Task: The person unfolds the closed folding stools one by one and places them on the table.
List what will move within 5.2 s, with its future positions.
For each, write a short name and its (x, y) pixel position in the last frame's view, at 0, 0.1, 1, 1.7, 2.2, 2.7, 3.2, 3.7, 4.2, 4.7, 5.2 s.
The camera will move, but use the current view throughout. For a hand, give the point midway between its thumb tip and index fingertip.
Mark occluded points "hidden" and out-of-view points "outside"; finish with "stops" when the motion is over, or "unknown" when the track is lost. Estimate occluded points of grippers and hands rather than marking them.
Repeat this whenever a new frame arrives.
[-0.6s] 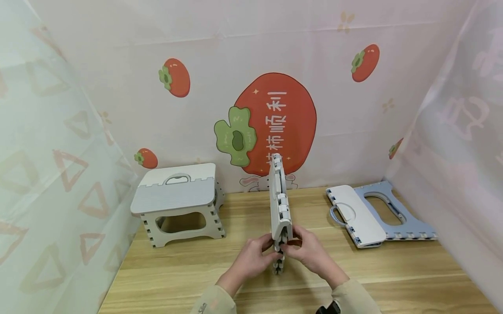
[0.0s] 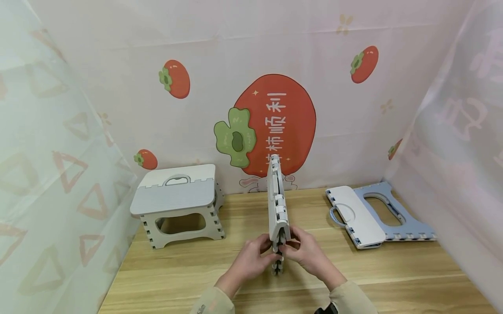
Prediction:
left hand: (276, 247) (276, 247) (272, 249) (270, 249) (269, 248) (269, 248) (268, 249) (266, 249) stops

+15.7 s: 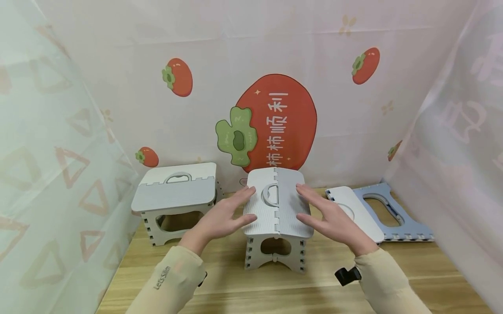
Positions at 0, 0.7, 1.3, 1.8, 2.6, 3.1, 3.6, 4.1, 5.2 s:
left hand: (251, 204) (261, 206) (262, 207) (261, 207) (266, 216) (285, 241) (294, 253) (288, 251) (267, 237)
right hand: (295, 204) (283, 206) unknown

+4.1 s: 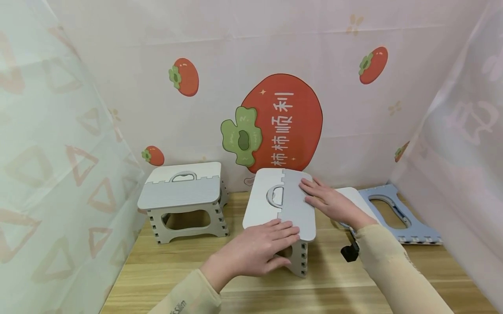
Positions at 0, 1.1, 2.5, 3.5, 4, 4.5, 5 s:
grey and white folding stool: (280, 220) (281, 215) (281, 210) (276, 204) (273, 201) (271, 199) (269, 197)
left hand: (292, 252) (272, 237) (259, 222) (245, 212) (238, 206) (235, 203) (233, 202)
right hand: (299, 192) (310, 205) (306, 208) (307, 204) (303, 203) (299, 201) (295, 198)

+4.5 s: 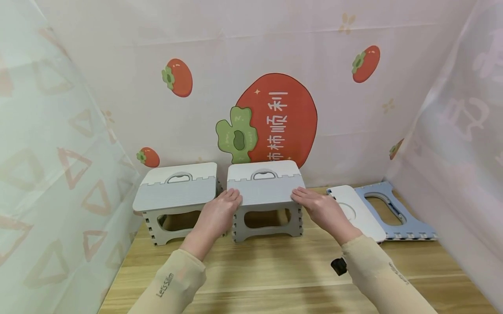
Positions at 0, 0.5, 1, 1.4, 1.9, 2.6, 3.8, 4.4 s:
left hand: (230, 203) (229, 202) (229, 202) (228, 202) (228, 199) (230, 198) (248, 209) (268, 223)
right hand: (294, 200) (291, 197) (289, 195) (288, 194) (288, 194) (287, 197) (323, 207) (358, 221)

